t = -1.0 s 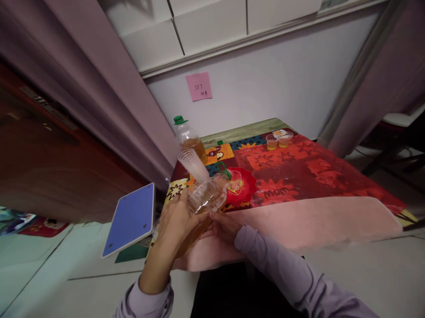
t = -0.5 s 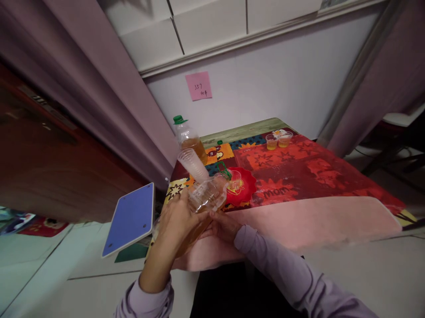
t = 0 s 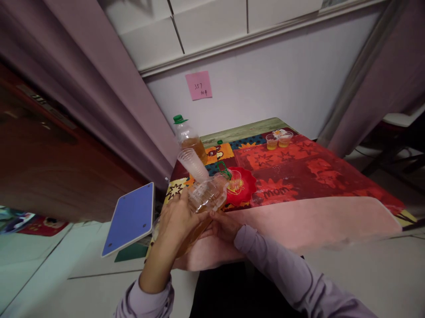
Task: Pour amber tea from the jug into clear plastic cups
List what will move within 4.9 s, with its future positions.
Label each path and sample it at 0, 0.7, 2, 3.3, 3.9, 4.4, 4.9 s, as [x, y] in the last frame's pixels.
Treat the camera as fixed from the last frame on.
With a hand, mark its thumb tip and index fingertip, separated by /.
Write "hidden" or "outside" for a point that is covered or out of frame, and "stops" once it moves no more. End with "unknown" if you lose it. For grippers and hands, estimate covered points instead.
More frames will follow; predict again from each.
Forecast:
open plastic tea jug with green handle: [197, 206] [198, 206] [198, 207] [198, 206] [197, 204] [186, 207] [181, 212]
left hand: [205, 210]/[189, 191] [205, 210]/[189, 191] [206, 211]/[189, 192] [206, 210]/[189, 190] [203, 219]/[177, 195] [190, 226]/[166, 209] [182, 231]/[158, 214]
right hand: [210, 213]/[197, 214] [210, 214]/[197, 212] [210, 214]/[197, 216] [209, 214]/[198, 216] [202, 228]/[199, 211] [201, 236]/[200, 219] [231, 186]/[231, 165]

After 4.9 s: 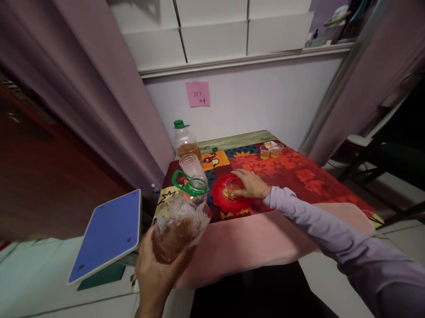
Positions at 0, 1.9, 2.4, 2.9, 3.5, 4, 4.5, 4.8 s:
open plastic tea jug with green handle: [181, 221] hidden hidden hidden [188, 227] [191, 225] [187, 222] [189, 220]
clear plastic cup: [232, 187] [253, 153] stops
clear plastic cup: hidden hidden hidden hidden hidden [193, 158] [233, 181] [233, 188]
right hand: [231, 194]/[230, 173] [252, 152]/[253, 149] [252, 154]/[252, 147] [252, 141]/[255, 136] [193, 169]/[189, 166] [193, 166]/[194, 165] [234, 183]/[234, 185] [237, 192]/[235, 191]

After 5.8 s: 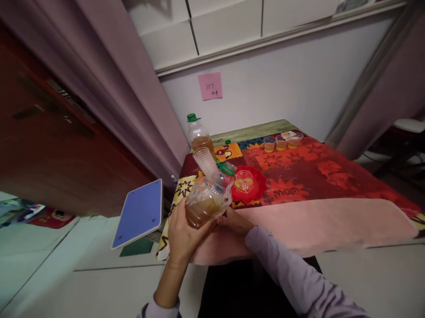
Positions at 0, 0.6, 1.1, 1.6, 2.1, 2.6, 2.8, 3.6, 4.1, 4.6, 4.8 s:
left hand: [212, 217]/[188, 196] [215, 214]/[194, 190] [216, 209]/[197, 190] [218, 208]/[201, 192] [220, 207]/[201, 188] stops
right hand: [214, 222]/[203, 206] [218, 219]/[208, 205] [220, 214]/[208, 209] [223, 211]/[208, 209] [225, 210]/[208, 210] stops

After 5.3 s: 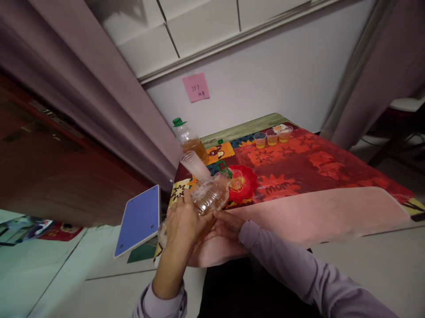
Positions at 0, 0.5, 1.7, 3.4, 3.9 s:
left hand: [209, 211]/[190, 192] [210, 211]/[190, 194] [210, 210]/[189, 193] [210, 210]/[190, 188] [202, 214]/[176, 197]
right hand: [212, 213]/[200, 217] [212, 213]/[200, 216] [213, 213]/[200, 218] [208, 212]/[202, 212] [210, 220]/[203, 209]

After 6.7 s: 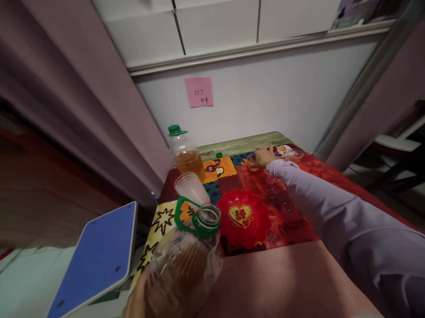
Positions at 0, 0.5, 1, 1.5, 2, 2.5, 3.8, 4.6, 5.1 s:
open plastic tea jug with green handle: hidden [191, 262] [199, 268] [196, 259] [195, 248] [197, 245] [196, 245] [196, 239] [196, 241]
clear plastic cup: hidden hidden [192, 185] [207, 155] [242, 210] [246, 222] [247, 207] stops
right hand: [249, 164]/[255, 157] [197, 187]/[190, 181] [199, 186]/[199, 193] [216, 163]/[216, 164] [249, 214]/[245, 214] [245, 231]/[244, 218] [221, 274]/[216, 248] [237, 242]/[238, 252] [260, 217]/[265, 218]

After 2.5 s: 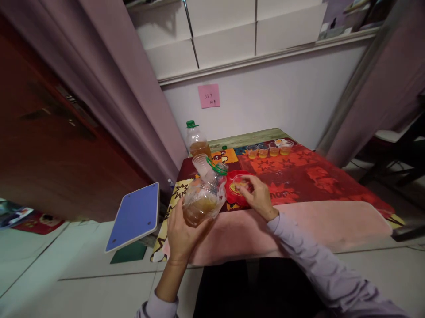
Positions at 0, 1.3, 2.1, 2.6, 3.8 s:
right hand: [236, 188]/[237, 182] [218, 209]/[217, 200] [231, 197]/[232, 207] [252, 188]/[256, 190] [206, 224]/[210, 200]

